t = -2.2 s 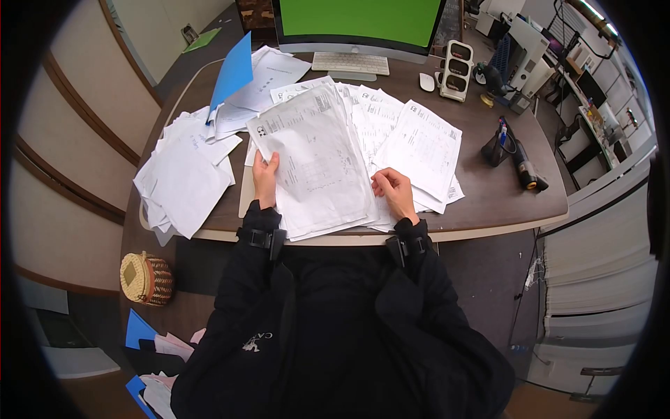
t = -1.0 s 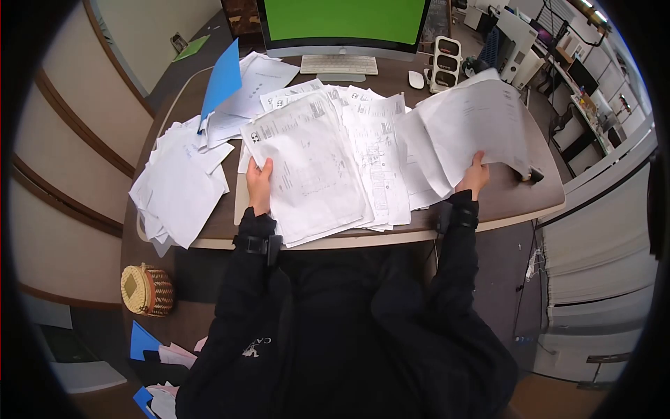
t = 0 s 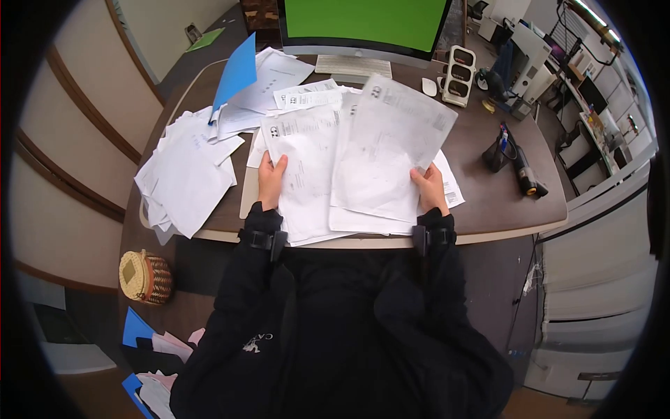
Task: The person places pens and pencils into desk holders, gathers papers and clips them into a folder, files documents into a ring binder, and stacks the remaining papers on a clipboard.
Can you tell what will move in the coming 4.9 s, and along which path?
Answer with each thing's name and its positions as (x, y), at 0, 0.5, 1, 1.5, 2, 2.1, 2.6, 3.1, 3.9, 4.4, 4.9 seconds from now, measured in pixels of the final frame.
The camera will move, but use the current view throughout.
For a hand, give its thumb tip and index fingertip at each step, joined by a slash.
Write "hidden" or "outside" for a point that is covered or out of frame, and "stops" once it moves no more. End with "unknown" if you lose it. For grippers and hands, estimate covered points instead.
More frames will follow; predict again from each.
stack of printed papers: (304, 176) (320, 223) (311, 210) (317, 180) (328, 175) (327, 175) (292, 188) (327, 176) stops
printed paper sheet: (387, 147) (327, 158) (371, 130) (371, 126) (433, 169) (411, 167) (334, 174) stops
right hand: (410, 169)/(410, 156) (359, 166)/(361, 155) (390, 154)/(389, 147) (393, 156)/(387, 155) (409, 162)/(398, 160) (391, 164)/(388, 159) (365, 167)/(368, 170) stops

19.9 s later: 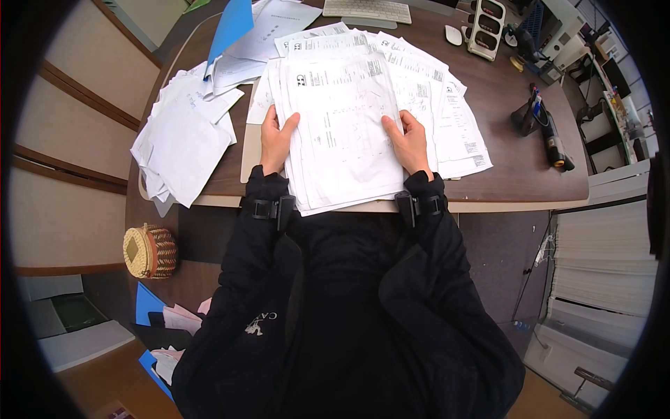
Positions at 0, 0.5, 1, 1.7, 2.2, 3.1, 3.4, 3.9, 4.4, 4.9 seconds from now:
stack of printed papers: (339, 131) (339, 131) (340, 135) (335, 196) (342, 129) (287, 96) (240, 149) (250, 124) (247, 127) (244, 130)
printed paper sheet: (347, 128) (347, 128) (418, 83) (351, 121) (346, 121) hidden hidden hidden hidden hidden
left hand: (297, 115)/(292, 103) (297, 114)/(293, 103) (298, 114)/(293, 104) (297, 110)/(295, 104) (291, 109)/(297, 104) (260, 119)/(259, 103) (251, 112)/(266, 103) (271, 116)/(291, 112) unknown
right hand: (385, 120)/(387, 126) (386, 119)/(387, 124) (433, 109)/(418, 109) (388, 117)/(392, 125) (379, 122)/(393, 107) (400, 112)/(387, 118) (393, 115)/(384, 124) unknown

